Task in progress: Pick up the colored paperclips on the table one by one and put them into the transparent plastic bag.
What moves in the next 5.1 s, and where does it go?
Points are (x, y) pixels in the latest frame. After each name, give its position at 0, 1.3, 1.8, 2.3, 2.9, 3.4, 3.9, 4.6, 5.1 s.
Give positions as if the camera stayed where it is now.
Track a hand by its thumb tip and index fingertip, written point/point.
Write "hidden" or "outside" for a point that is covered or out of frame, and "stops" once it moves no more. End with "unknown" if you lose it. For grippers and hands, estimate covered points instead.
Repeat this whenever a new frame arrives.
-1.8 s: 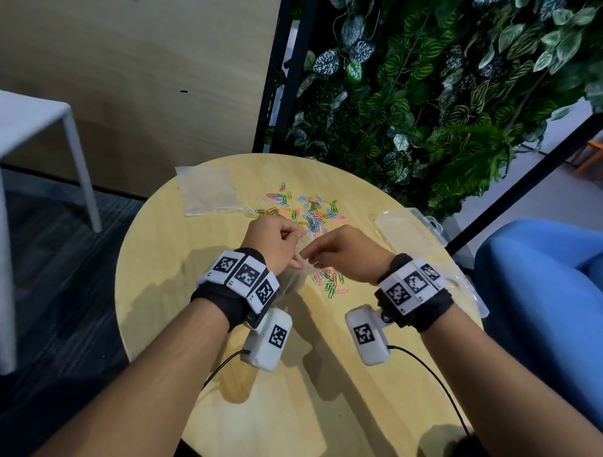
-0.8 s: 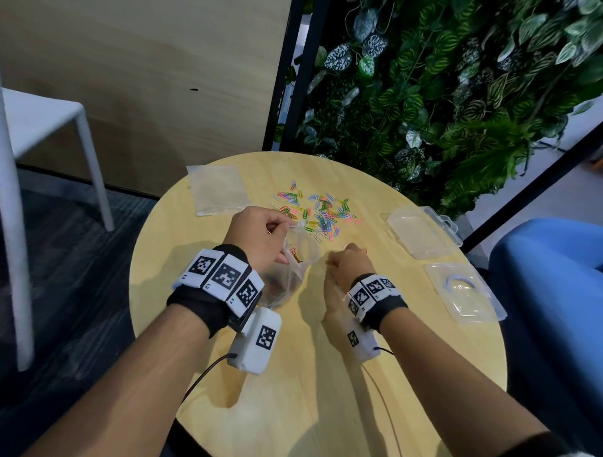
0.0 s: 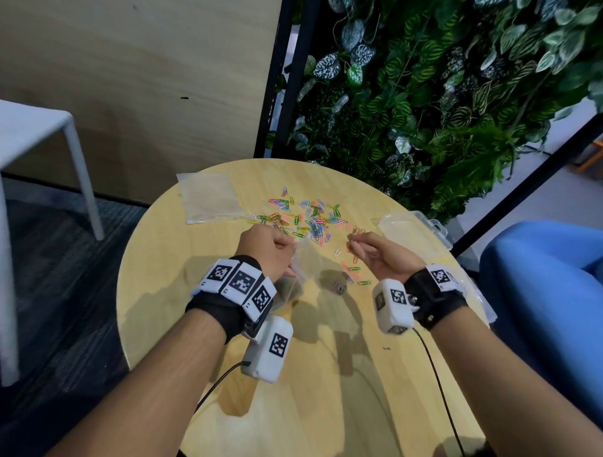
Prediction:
clear zip bag for paperclips: (297, 270) (226, 254) (253, 250) (285, 256) (273, 269) (246, 238) (255, 237) (275, 243) (277, 249)
colored paperclips: (309, 219) (309, 219) (304, 208) (313, 210) (315, 206) (286, 203) (324, 208) (319, 222) (324, 200)
left hand: (291, 243)/(296, 246) (222, 215)/(233, 216) (248, 225)/(256, 231) (278, 236)/(284, 240) (274, 232)/(281, 233) (232, 202)/(241, 202) (244, 204)/(251, 205) (270, 216)/(276, 220) (273, 214)/(280, 215)
right hand: (354, 235)/(352, 235) (255, 232)/(248, 218) (300, 227)/(303, 231) (314, 211)/(306, 210) (283, 250)/(281, 251) (289, 200)/(289, 191) (269, 218)/(264, 205) (322, 216)/(321, 213) (292, 223)/(282, 224)

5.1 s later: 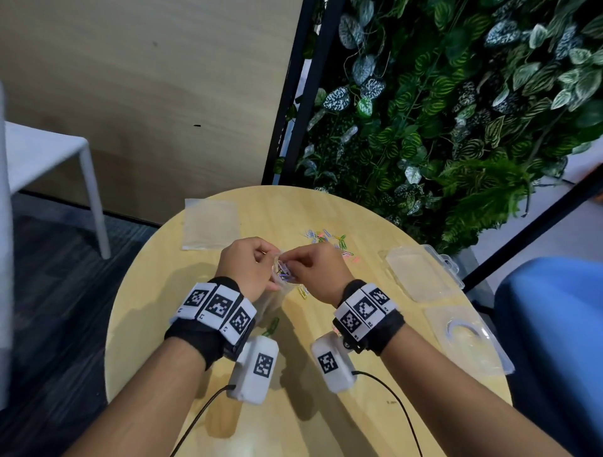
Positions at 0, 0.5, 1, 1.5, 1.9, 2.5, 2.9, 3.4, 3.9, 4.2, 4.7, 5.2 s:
clear zip bag for paperclips: (275, 290) (274, 291) (261, 284) (268, 283) (275, 285) (287, 298) (282, 300) (267, 285) (266, 284) (274, 285) (293, 288) (283, 296)
colored paperclips: (327, 240) (327, 240) (319, 261) (309, 282) (325, 275) (301, 283) (294, 281) (323, 274) (316, 277) (322, 281) (330, 314) (330, 314)
left hand: (273, 252)/(280, 254) (271, 250)/(280, 253) (252, 243)/(263, 246) (261, 247)/(272, 249) (270, 251)/(279, 254) (287, 264)/(294, 268) (285, 261)/(293, 262) (258, 250)/(269, 250) (258, 248)/(270, 248) (265, 251)/(275, 251) (280, 258)/(291, 258) (282, 258)/(291, 259)
right hand: (292, 262)/(282, 261) (293, 267)/(281, 267) (334, 240)/(341, 236) (319, 249)/(316, 254) (337, 247)/(335, 247) (306, 279)/(297, 273) (300, 280)/(290, 276) (339, 248)/(340, 244) (328, 264)/(326, 267) (342, 272)/(339, 274) (333, 258)/(329, 251) (292, 277)/(291, 277)

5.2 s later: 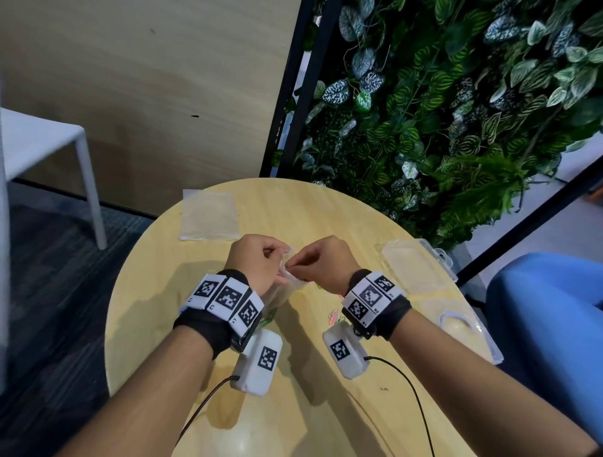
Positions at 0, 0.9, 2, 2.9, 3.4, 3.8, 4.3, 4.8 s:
clear zip bag for paperclips: (281, 285) (267, 270) (274, 279) (259, 270) (271, 273) (287, 278) (296, 289) (277, 284)
colored paperclips: (327, 301) (327, 301) (327, 301) (327, 301) (327, 299) (348, 320) (341, 312) (341, 312)
left hand: (280, 248)/(289, 249) (258, 237)/(270, 237) (272, 244)/(282, 245) (249, 235)/(260, 235) (262, 239)/(272, 240) (280, 255)/(287, 255) (288, 264)/(297, 268) (275, 251)/(286, 252)
right hand: (290, 267)/(289, 267) (295, 284)/(295, 268) (287, 253)/(287, 251) (271, 344)/(256, 317) (323, 298)/(314, 291) (345, 289)/(344, 291) (318, 268)/(314, 266) (288, 269)/(276, 266)

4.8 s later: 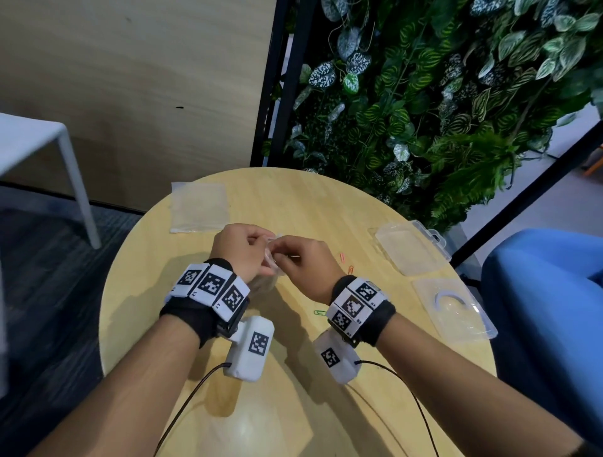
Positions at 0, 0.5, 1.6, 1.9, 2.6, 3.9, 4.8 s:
clear zip bag for paperclips: (269, 270) (252, 262) (276, 270) (287, 272) (274, 270) (289, 280) (290, 277)
colored paperclips: (335, 295) (335, 295) (338, 307) (333, 309) (333, 309) (338, 275) (338, 324)
left hand: (264, 238)/(276, 239) (241, 227)/(254, 228) (267, 241)/(279, 245) (278, 246)/(290, 250) (260, 235)/(272, 237) (281, 250)/(294, 252) (280, 244)/(290, 244)
right hand: (279, 255)/(266, 253) (327, 257)/(337, 249) (345, 296)/(343, 292) (321, 256)/(313, 252) (335, 235)/(315, 236) (338, 273)/(335, 271) (338, 256)/(318, 257)

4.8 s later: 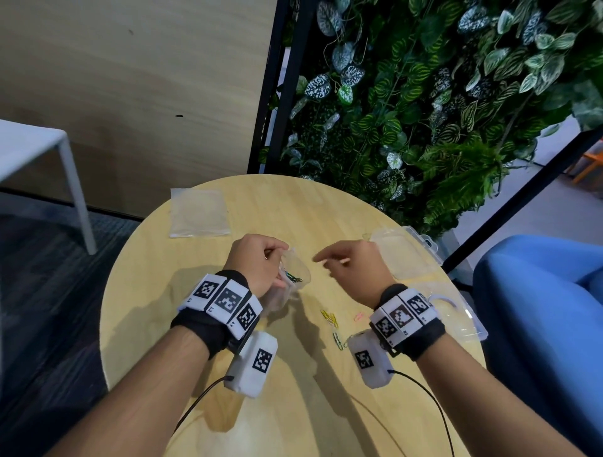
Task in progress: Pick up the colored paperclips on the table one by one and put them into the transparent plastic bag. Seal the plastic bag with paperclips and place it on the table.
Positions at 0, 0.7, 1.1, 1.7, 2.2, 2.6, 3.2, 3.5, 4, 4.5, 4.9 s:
clear zip bag for paperclips: (287, 280) (281, 282) (281, 286) (286, 291) (286, 287) (278, 288) (289, 306) (284, 307) (261, 319) (234, 323) (263, 306)
colored paperclips: (334, 325) (326, 328) (335, 310) (349, 282) (288, 287) (284, 289) (285, 299) (285, 304) (261, 323) (232, 327) (252, 316)
left hand: (278, 248)/(288, 248) (275, 250)/(284, 250) (274, 254)/(284, 254) (282, 256)/(292, 258) (276, 253)/(286, 254) (273, 253)/(283, 257) (290, 263)/(298, 268) (284, 263)/(298, 272) (290, 276)/(291, 278) (262, 279)/(253, 281) (239, 246)/(240, 249)
right hand: (334, 260)/(314, 260) (341, 355)/(325, 319) (337, 355)/(337, 357) (353, 277)/(353, 277) (320, 275)/(317, 272) (328, 330)/(328, 337) (298, 283)/(291, 291) (303, 290)/(292, 280) (282, 279)/(282, 292) (262, 290)/(264, 296) (309, 272)/(303, 276)

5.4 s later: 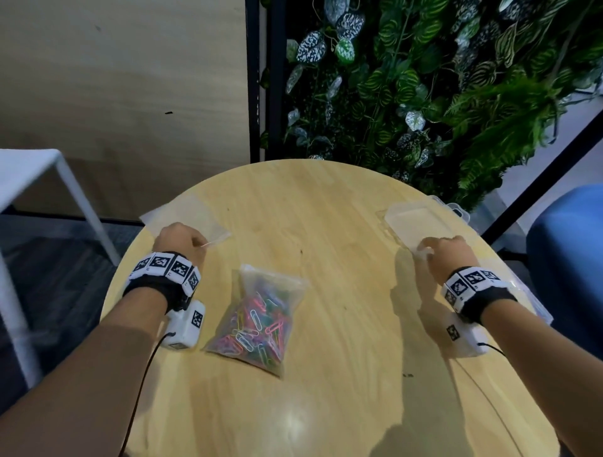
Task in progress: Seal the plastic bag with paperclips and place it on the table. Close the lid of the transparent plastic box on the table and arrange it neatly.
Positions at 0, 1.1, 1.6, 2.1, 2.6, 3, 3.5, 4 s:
empty flat plastic bag: (185, 221) (393, 354) (389, 338) (376, 335) hidden hidden hidden hidden
transparent plastic box: (424, 225) (389, 367) (388, 353) (375, 349) (365, 357) (379, 360) (385, 366) (379, 347)
transparent box lid with handle: (520, 292) (520, 292) (502, 300) (398, 287) (369, 331) (376, 335) (385, 340) (379, 327)
left hand: (200, 246)/(203, 249) (376, 361)/(377, 334) (372, 339)/(374, 300) (317, 304)/(311, 300) (332, 343)/(313, 318) (331, 342)/(319, 311) (337, 344)/(321, 324) (338, 334)/(323, 320)
right hand: (435, 251)/(420, 246) (422, 336)/(406, 331) (482, 312)/(536, 292) (418, 290)/(433, 274) (390, 319)/(411, 313) (410, 317)/(419, 320) (413, 326)/(427, 339) (414, 292)/(441, 303)

